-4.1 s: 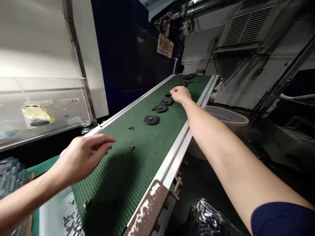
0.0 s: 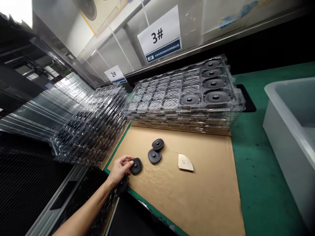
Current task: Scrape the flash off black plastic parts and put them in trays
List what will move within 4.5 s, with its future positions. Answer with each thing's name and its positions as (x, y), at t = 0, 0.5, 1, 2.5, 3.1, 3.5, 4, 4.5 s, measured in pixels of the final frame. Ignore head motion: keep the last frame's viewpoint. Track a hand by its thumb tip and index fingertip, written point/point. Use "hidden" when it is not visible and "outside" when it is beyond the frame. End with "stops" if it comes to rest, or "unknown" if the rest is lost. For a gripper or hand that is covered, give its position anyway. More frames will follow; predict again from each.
black plastic disc: (123, 184) (128, 180) hidden (110, 227) (112, 233) (114, 233) outside outside
beige wedge-shaped scraper: (185, 163) (185, 163) (185, 163) outside outside (136, 230) outside outside
left hand: (135, 161)/(134, 160) (129, 156)/(131, 159) outside/(140, 234) outside/(114, 203) outside/(119, 203) (106, 221)/(123, 205) (109, 217)/(125, 210) (113, 224)/(132, 226)

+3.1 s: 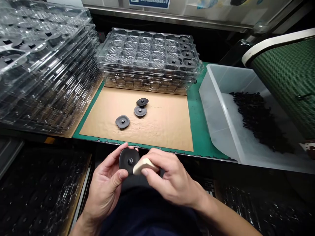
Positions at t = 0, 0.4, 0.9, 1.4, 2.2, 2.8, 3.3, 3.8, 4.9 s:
black plastic disc: (129, 161) (129, 163) (127, 166) (130, 175) (129, 165) (127, 159) (129, 164) (130, 183) (127, 170)
beige wedge-shaped scraper: (144, 165) (142, 157) (142, 168) (136, 167) (142, 161) (142, 160) (140, 157) (132, 177) (134, 161)
left hand: (126, 165)/(124, 144) (119, 157)/(127, 146) (120, 155)/(130, 148) (125, 157)/(140, 155) (123, 157)/(131, 149) (121, 156)/(125, 145) (122, 159)/(130, 149) (128, 162)/(137, 171) (121, 160)/(129, 152)
right hand: (144, 164)/(137, 169) (145, 161)/(139, 163) (141, 167)/(141, 174) (140, 169)/(133, 166) (141, 163)/(140, 170) (139, 161)/(144, 170) (138, 161)/(138, 165) (134, 174)/(126, 175) (133, 162)/(131, 164)

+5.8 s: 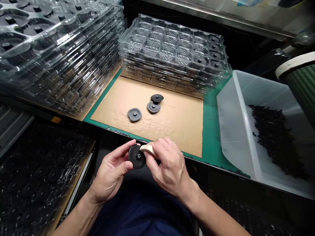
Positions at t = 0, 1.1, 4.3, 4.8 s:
black plastic disc: (135, 115) (135, 115) (137, 116) (138, 131)
beige wedge-shaped scraper: (148, 149) (147, 168) hidden hidden
left hand: (133, 160)/(133, 141) (141, 160)/(142, 137) (147, 120)/(140, 114) unknown
right hand: (149, 150)/(147, 155) (147, 152)/(148, 165) unknown

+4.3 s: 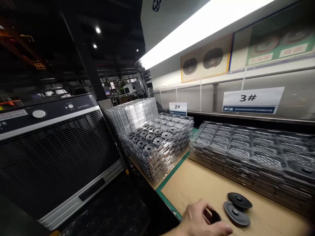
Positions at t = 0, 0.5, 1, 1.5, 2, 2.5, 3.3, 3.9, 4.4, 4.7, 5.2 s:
black plastic disc: (213, 217) outside outside outside outside outside outside outside outside outside outside

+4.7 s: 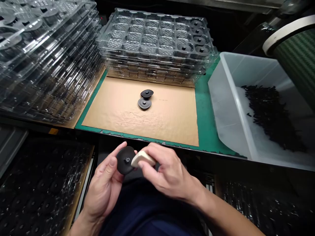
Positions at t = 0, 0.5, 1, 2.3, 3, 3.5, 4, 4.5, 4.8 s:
black plastic disc: (127, 161) (128, 165) (130, 165) (132, 175) (131, 156) (128, 155) (135, 177) (128, 150) (130, 156)
beige wedge-shaped scraper: (142, 159) (142, 158) (141, 153) (131, 166) (143, 149) (142, 151) (134, 170) (134, 154) (142, 148)
left hand: (117, 153)/(123, 144) (123, 153)/(132, 150) (126, 155)/(134, 149) (127, 154)/(138, 158) (126, 155)/(130, 143) (122, 156)/(123, 141) (132, 158)/(141, 170) (133, 162)/(125, 140) (128, 161)/(125, 142)
right hand: (144, 162)/(149, 169) (144, 163)/(150, 169) (146, 159)/(145, 163) (137, 166)/(130, 163) (140, 153)/(139, 156) (141, 155)/(142, 160) (138, 168)/(130, 168) (134, 156)/(138, 162) (143, 150)/(146, 157)

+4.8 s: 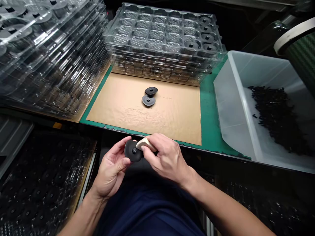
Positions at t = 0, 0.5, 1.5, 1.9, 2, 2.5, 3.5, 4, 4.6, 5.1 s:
black plastic disc: (133, 151) (137, 166) (138, 151) (142, 155) (143, 155) (140, 159) (38, 84) outside hidden hidden
beige wedge-shaped scraper: (145, 144) (139, 155) (148, 170) (156, 169) (158, 169) hidden hidden hidden (179, 120) (181, 120)
left hand: (132, 156)/(129, 137) (131, 162)/(139, 151) (149, 151)/(143, 143) (133, 137)/(132, 143) (135, 143)/(128, 132) (130, 160)/(135, 157) (17, 95)/outside outside outside (149, 99)/(144, 99)
right hand: (146, 146)/(149, 153) (141, 156)/(138, 156) (146, 153)/(149, 167) (150, 150)/(151, 167) (151, 149)/(150, 166) (149, 162)/(145, 161) unknown

